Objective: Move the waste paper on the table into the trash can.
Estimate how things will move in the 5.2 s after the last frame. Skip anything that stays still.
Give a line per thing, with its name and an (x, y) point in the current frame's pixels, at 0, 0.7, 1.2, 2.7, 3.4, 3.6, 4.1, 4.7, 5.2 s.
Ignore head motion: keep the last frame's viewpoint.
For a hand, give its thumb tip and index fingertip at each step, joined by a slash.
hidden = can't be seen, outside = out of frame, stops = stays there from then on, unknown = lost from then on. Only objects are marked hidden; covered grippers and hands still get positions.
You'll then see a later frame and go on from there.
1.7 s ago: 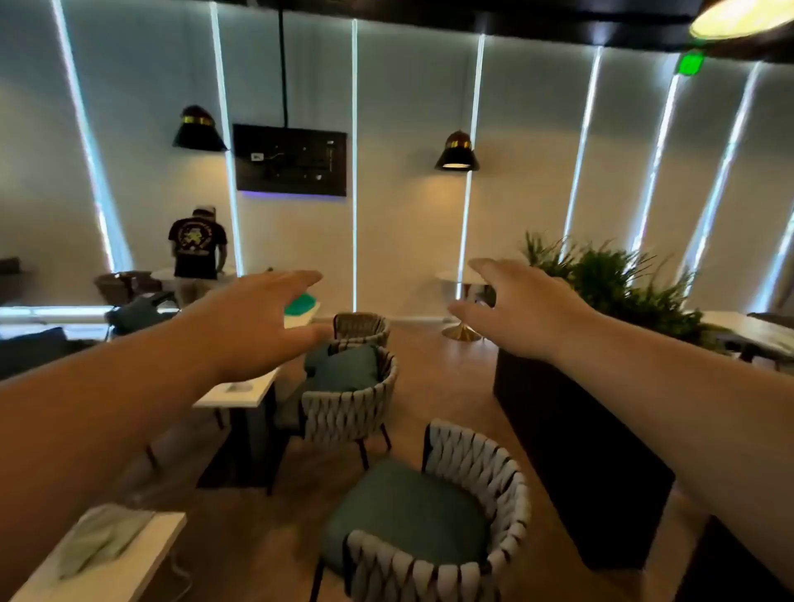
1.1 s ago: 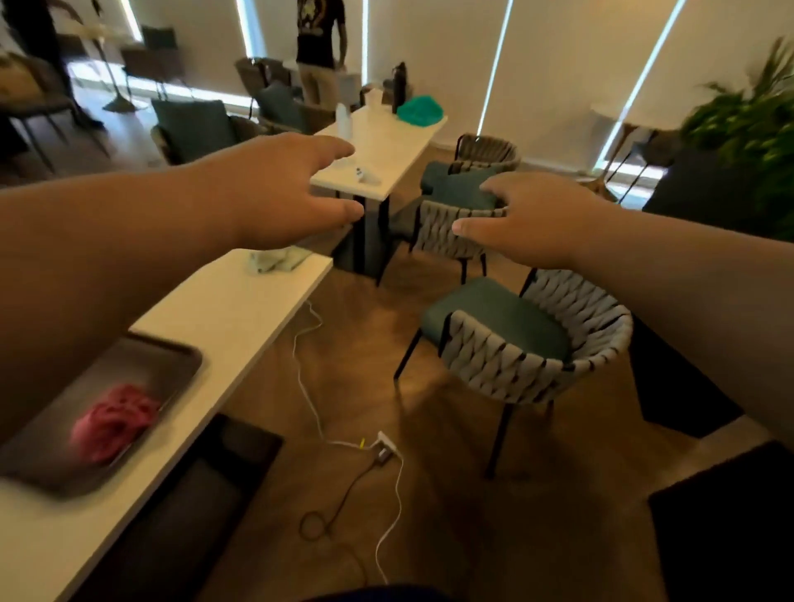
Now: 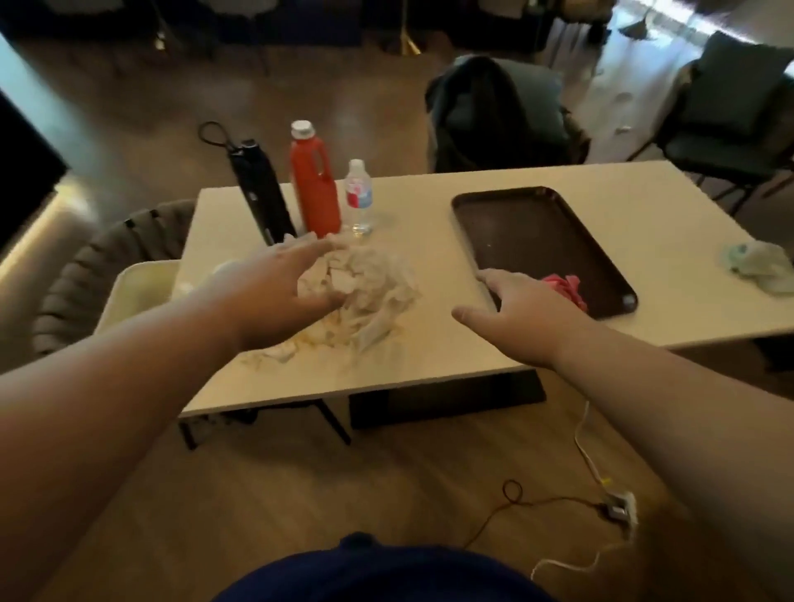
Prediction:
small white tissue scrap: hidden (224, 272) (224, 272) (178, 235) (100, 263) (96, 279) hidden hidden hidden
long white tissue: hidden hidden hidden hidden (249, 247) (250, 241) (238, 221) (164, 239) (86, 269)
left hand: (351, 293)/(335, 233) (126, 288)/(112, 239) (186, 259)/(181, 225) (169, 235)/(181, 233) (83, 272)/(90, 271) (83, 289)/(88, 285) (123, 271)/(124, 265) (166, 224)/(167, 218) (78, 254)/(74, 246)
right hand: (453, 306)/(474, 267) (260, 274)/(287, 241) (270, 261)/(294, 237) (255, 257)/(261, 243) (264, 254)/(262, 262) (254, 239)/(258, 247) (242, 219)/(244, 226) (159, 219)/(157, 216) (238, 227)/(235, 223)

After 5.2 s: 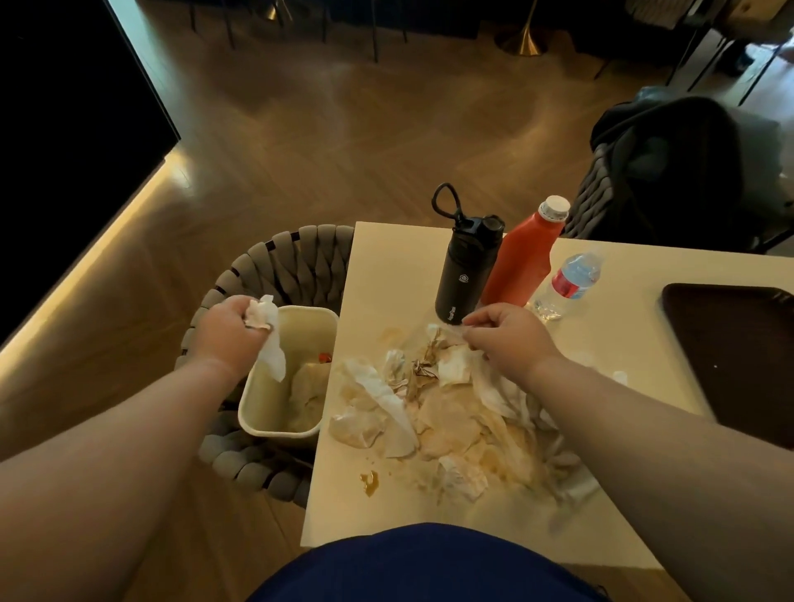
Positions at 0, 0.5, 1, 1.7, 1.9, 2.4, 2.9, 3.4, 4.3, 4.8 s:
twisted white tissue strip: (380, 397) (380, 397) (398, 411) (405, 376) (377, 347) (300, 346) (297, 393) hidden hidden hidden
crumpled white tissue: (453, 365) (453, 365) (456, 368) (453, 373) (448, 373) (445, 336) (449, 322) (346, 328) hidden hidden
left hand: (269, 322)/(262, 309) (354, 370)/(355, 326) (389, 413)/(404, 377) (377, 355)/(387, 354) (349, 335)/(361, 337) (281, 330)/(290, 323) (281, 368)/(272, 341) (289, 344)/(286, 315) (325, 361)/(327, 338) (378, 432)/(384, 397)
right hand: (466, 331)/(461, 322) (471, 367)/(463, 357) (466, 385)/(463, 360) (465, 378)/(457, 354) (463, 377)/(451, 360) (466, 331)/(462, 343) (473, 304)/(463, 313) (367, 316)/(357, 319) (412, 331)/(412, 316) (482, 359)/(475, 347)

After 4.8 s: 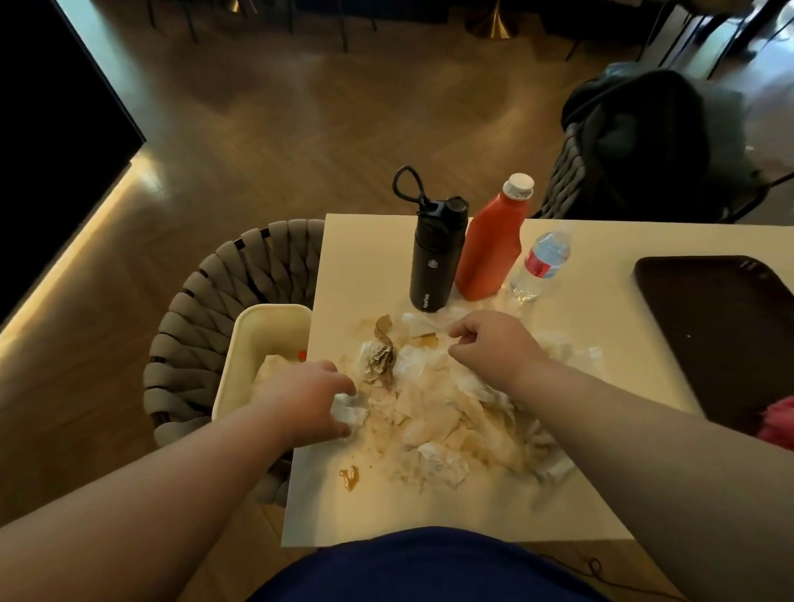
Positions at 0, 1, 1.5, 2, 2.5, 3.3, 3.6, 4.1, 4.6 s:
crumpled white tissue wad: (349, 416) (356, 407) (373, 353) (379, 358) (306, 329) hidden hidden hidden hidden
stained crumpled tissue: (443, 463) (443, 463) (432, 456) (430, 443) (403, 312) (389, 308) (367, 312) (261, 324) hidden
left hand: (355, 425)/(360, 389) (360, 392)/(360, 391) (377, 349)/(378, 336) (379, 347)/(380, 343) (312, 326)/(314, 313) (274, 360)/(258, 331) (359, 326)/(354, 294) (265, 322)/(263, 308) (266, 367)/(253, 334)
right hand: (455, 344)/(449, 331) (441, 419)/(435, 401) (432, 465)/(428, 424) (437, 439)/(432, 433) (418, 311)/(415, 307) (398, 306)/(399, 303) (376, 317)/(375, 308) (398, 331)/(399, 313) (418, 328)/(418, 312)

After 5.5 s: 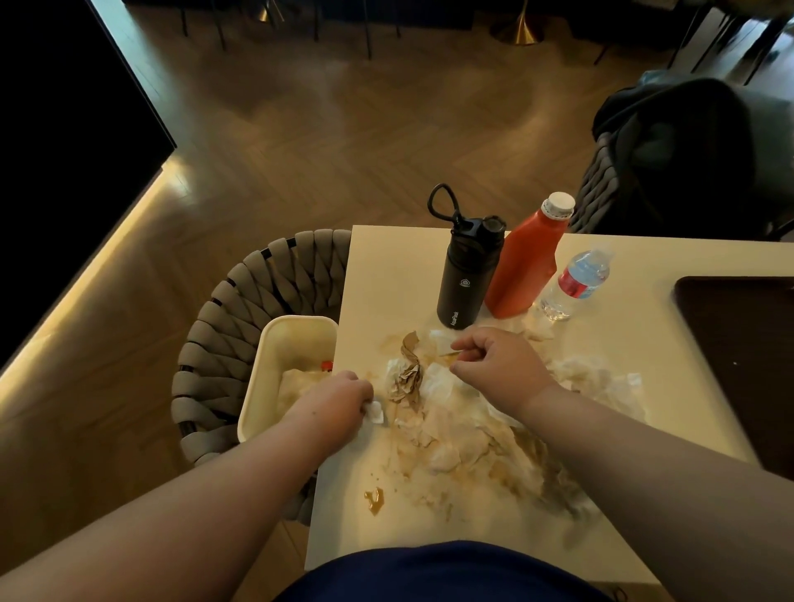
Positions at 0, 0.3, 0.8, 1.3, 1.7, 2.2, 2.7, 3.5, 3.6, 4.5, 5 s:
small white tissue wad: (372, 411) (359, 382) (339, 382) (304, 339) (287, 357) hidden hidden hidden hidden hidden hidden
crumpled brown paper: (408, 371) (408, 371) (401, 353) (397, 330) (410, 336) (403, 337) (362, 331) (313, 395) (313, 395) hidden hidden
small stained tissue scrap: (395, 375) (395, 375) (395, 375) (395, 375) (395, 375) (395, 375) (395, 375) (395, 375) (395, 375) (402, 390) (368, 361)
left hand: (359, 402)/(372, 398) (349, 379)/(357, 372) (329, 380)/(335, 369) (297, 343)/(299, 337) (285, 363)/(278, 336) (337, 364)/(326, 329) (374, 359)/(363, 322) (282, 381)/(263, 336) (293, 377)/(278, 331) (383, 386)/(391, 386) (363, 359)/(369, 345)
right hand: (455, 362)/(451, 346) (427, 372)/(420, 351) (421, 375)/(409, 366) (409, 343)/(399, 334) (420, 349)/(411, 338) (421, 352)/(406, 341) (405, 362)/(391, 333) (470, 352)/(465, 333) (470, 355)/(465, 336) (482, 393)/(472, 372) (419, 405)/(408, 382)

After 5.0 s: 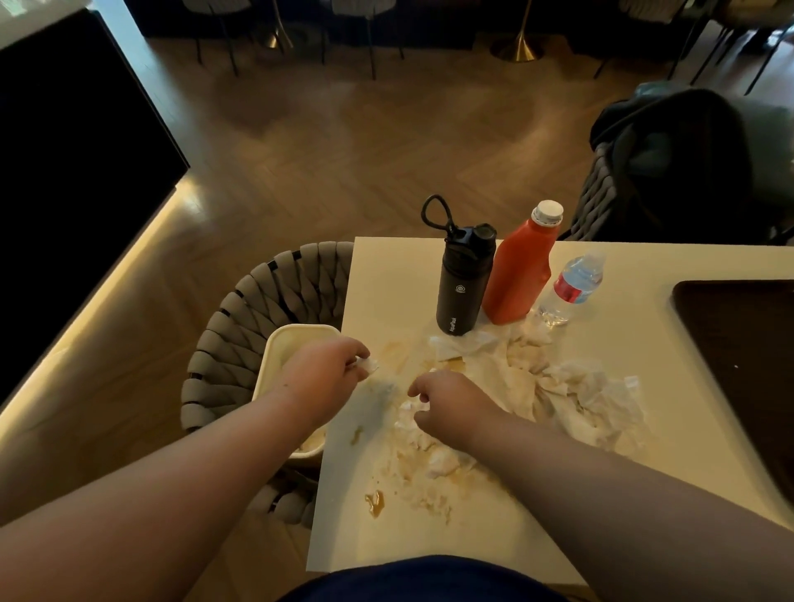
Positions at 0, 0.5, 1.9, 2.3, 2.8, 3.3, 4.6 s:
small stained tissue scrap: (366, 365) (362, 375) (293, 357) hidden hidden hidden hidden
stained tissue wad: (409, 422) (406, 426) (427, 353) (418, 352) (398, 343) (307, 352) hidden
left hand: (361, 363)/(367, 350) (364, 377)/(363, 357) (293, 360)/(291, 341) (293, 370)/(290, 334) (408, 354)/(406, 305) (305, 354)/(307, 336) (468, 389)/(473, 360)
right hand: (417, 408)/(406, 386) (416, 413)/(412, 411) (435, 340)/(428, 332) (427, 339)/(421, 331) (404, 338)/(403, 326) (450, 348)/(450, 335) (586, 376)/(573, 360)

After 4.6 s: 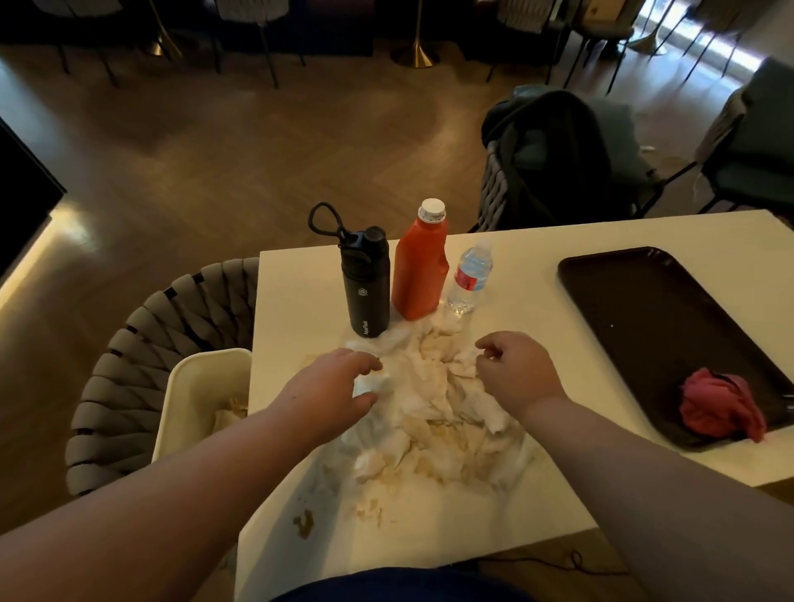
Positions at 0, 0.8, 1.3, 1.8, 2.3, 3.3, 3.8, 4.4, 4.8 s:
thin white tissue piece: hidden (525, 364) (544, 348) (587, 377) (604, 389) (437, 345) (366, 359) (328, 364) (315, 379)
long stained napkin: (509, 460) (509, 460) (509, 460) (509, 460) (524, 450) (387, 349) (215, 395) (214, 417) (213, 432)
left hand: (380, 389)/(383, 360) (419, 396)/(421, 367) (458, 399)/(461, 362) (522, 444)/(523, 390) (501, 479)/(512, 458) (381, 347)/(387, 319) (203, 394)/(211, 376) (303, 414)/(281, 339) (321, 386)/(320, 348)
right hand: (487, 357)/(476, 344) (518, 381)/(518, 386) (550, 358)/(555, 366) (593, 388)/(600, 393) (611, 400)/(618, 407) (442, 356)/(440, 336) (377, 361)/(377, 342) (331, 370)/(337, 348) (328, 381)/(337, 369)

